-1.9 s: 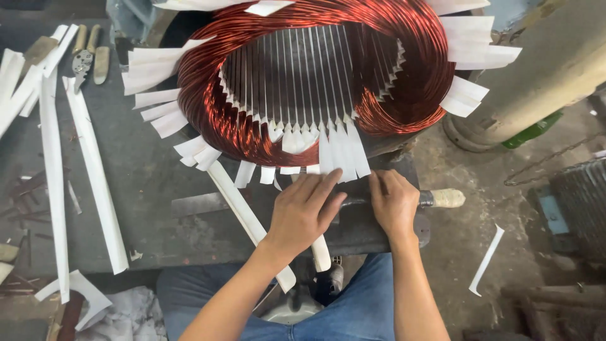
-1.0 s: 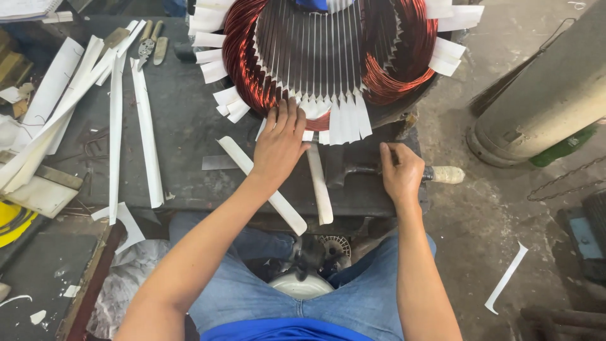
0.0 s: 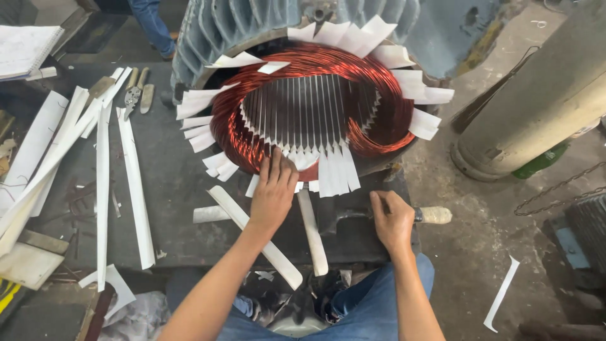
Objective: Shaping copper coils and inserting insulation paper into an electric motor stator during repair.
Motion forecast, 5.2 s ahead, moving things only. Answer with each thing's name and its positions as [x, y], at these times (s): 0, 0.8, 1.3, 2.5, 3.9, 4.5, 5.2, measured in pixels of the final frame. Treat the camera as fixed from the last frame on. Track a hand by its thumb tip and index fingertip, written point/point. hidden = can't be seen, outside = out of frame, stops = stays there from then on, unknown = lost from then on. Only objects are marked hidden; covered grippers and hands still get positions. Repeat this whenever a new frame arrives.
black rubber mallet with taped handle: [367, 213] [372, 219] [373, 250] hidden [385, 261] [357, 292] [333, 232]
flat dark brown strip: [213, 214] [213, 214] [213, 214] [213, 214] [230, 214] [245, 245] [271, 175]
cream flat stick with rounded tip: [256, 237] [254, 239] [258, 240] [174, 203] [148, 198] stops
left hand: [291, 178]/[289, 164] [266, 241]/[261, 225] [274, 272]/[287, 288] [152, 273]/[150, 262] [237, 236]/[220, 216] [217, 265]/[226, 263] [269, 204]/[269, 205]
right hand: [376, 193]/[374, 196] [372, 217]/[375, 206] [378, 277]/[395, 262] unknown

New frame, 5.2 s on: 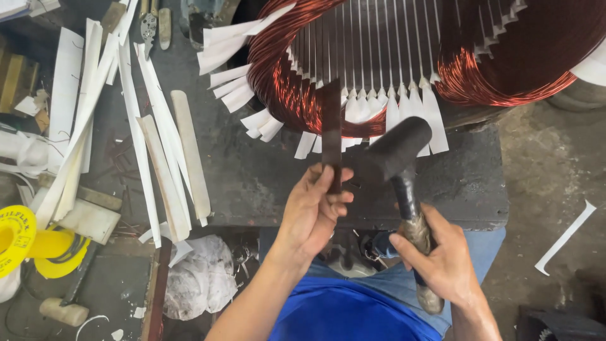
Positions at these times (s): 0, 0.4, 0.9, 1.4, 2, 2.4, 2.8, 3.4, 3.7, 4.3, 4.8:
black rubber mallet with taped handle: [406, 201] [394, 150] [410, 114] [393, 95] [366, 103] [370, 93] [360, 109] [456, 190] [450, 185] stops
flat dark brown strip: [331, 133] [347, 116] [321, 79] [313, 78] [318, 84] [304, 73] [316, 77] [283, 204] [271, 191] stops
left hand: [329, 169]/[327, 169] [342, 125]/[352, 141] [320, 108]/[333, 116] [312, 101]/[318, 124] [315, 101]/[327, 111] [305, 101]/[318, 115] [309, 97]/[323, 114] [273, 216]/[261, 230] [212, 189]/[208, 188] [117, 178]/[122, 175] [117, 202]/[113, 203]
right hand: [392, 236]/[399, 214] [377, 187]/[381, 173] [384, 155]/[400, 115] [367, 138]/[407, 74] [357, 144]/[372, 83] [358, 145]/[374, 84] [354, 158]/[362, 97] [464, 214]/[455, 183] [407, 218]/[404, 210] [246, 271]/[231, 268] [211, 237]/[200, 229]

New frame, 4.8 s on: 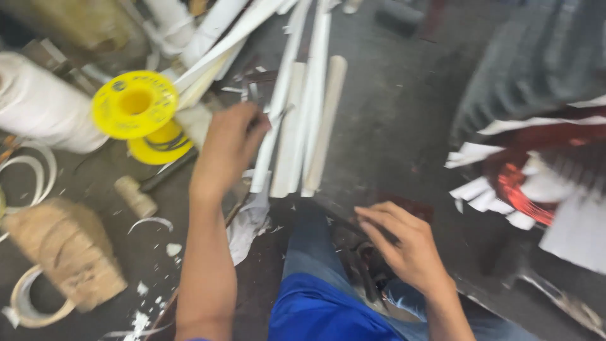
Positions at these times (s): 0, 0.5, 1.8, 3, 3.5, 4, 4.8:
black rubber mallet with taped handle: [549, 292] [549, 292] [549, 292] [549, 292] [549, 298] [507, 306] outside
flat dark brown strip: [402, 207] [402, 207] [402, 207] [402, 207] [415, 213] [509, 260] [521, 238]
thin brown slot wedge: [265, 116] [523, 212] hidden hidden hidden hidden hidden
left hand: [267, 134]/[265, 134] [513, 221]/[508, 217] [508, 147]/[469, 110] [505, 171]/[493, 129] [399, 227]/[405, 199] [523, 272]/[520, 237] [543, 211]/[551, 189]
right hand: [364, 227]/[356, 212] [524, 213]/[533, 196] [541, 150]/[524, 151] [547, 146]/[528, 166] [551, 321]/[560, 305] [515, 316]/[532, 312] outside

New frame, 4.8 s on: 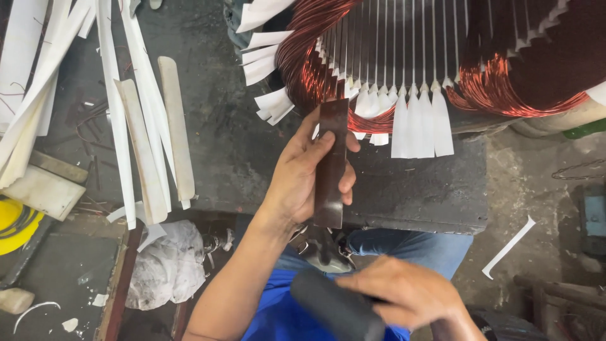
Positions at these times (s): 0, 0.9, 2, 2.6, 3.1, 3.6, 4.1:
black rubber mallet with taped handle: [365, 308] [371, 243] [385, 241] [383, 257] [383, 210] [394, 228] [403, 223]
flat dark brown strip: [331, 163] [335, 143] [337, 121] [333, 117] [333, 114] [336, 112] [339, 110]
left hand: [333, 131]/[342, 106] [335, 112]/[348, 99] [335, 105]/[346, 85] [336, 100]/[350, 93] [336, 99]/[349, 89] [336, 96]/[349, 86] [338, 93]/[352, 83]
right hand: [369, 303]/[335, 275] [364, 259]/[346, 233] [374, 254]/[361, 225] [381, 264]/[356, 234] [376, 225]/[368, 215] [388, 234]/[370, 213] [390, 231]/[385, 215]

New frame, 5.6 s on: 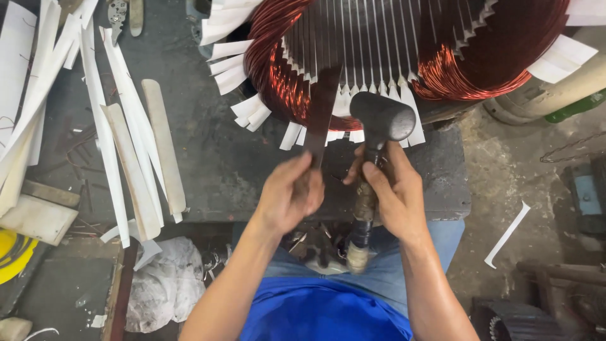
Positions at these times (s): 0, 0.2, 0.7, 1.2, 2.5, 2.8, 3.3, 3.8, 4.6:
black rubber mallet with taped handle: [369, 170] [379, 167] [368, 99] [364, 102] [396, 183] stops
flat dark brown strip: [320, 118] [315, 78] [316, 73] [312, 71] [241, 176] stops
thin brown slot wedge: hidden hidden hidden hidden hidden hidden [142, 207] [281, 183] [316, 87]
left hand: [308, 156]/[315, 188] [307, 111]/[324, 130] [312, 102]/[332, 117] [308, 104]/[329, 120] [95, 171]/[99, 165] [84, 173]/[84, 171] [112, 216]/[119, 211] [250, 174]/[253, 161] [306, 101]/[225, 85]
right hand: [368, 164]/[360, 150] [376, 153]/[376, 124] [354, 81]/[376, 40] [348, 94]/[361, 53] [269, 266]/[254, 264] [275, 256]/[261, 252] [236, 235]/[224, 225] [295, 196]/[299, 192] [321, 97]/[319, 87]

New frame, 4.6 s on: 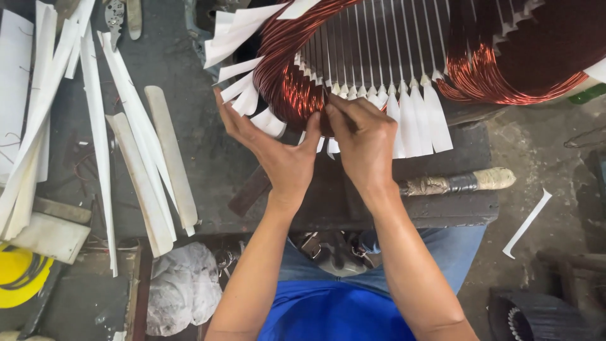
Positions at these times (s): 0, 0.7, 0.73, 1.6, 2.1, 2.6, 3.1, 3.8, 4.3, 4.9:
black rubber mallet with taped handle: [417, 187] [417, 187] [417, 187] [417, 187] [417, 187] [418, 188] [423, 238] [393, 255] [373, 229] [381, 224]
flat dark brown strip: [251, 189] [251, 189] [251, 189] [251, 189] [251, 189] [266, 176] [320, 176] [329, 136] [326, 133] [329, 131]
left hand: [316, 111]/[228, 103] [309, 115]/[239, 115] [309, 115]/[239, 115] [309, 117]/[236, 114] [309, 117]/[234, 114] [263, 190]/[241, 174] [317, 200]/[315, 162] [333, 146]/[331, 113] [331, 138]/[332, 104] [333, 133]/[335, 103]
right hand: [333, 106]/[330, 95] [321, 100]/[320, 85] [321, 97]/[319, 83] [311, 87]/[315, 73] [313, 82]/[321, 73] [384, 206]/[379, 194] [406, 258]/[410, 233] [381, 280]/[382, 248] [364, 258]/[364, 225] [373, 255]/[373, 222]

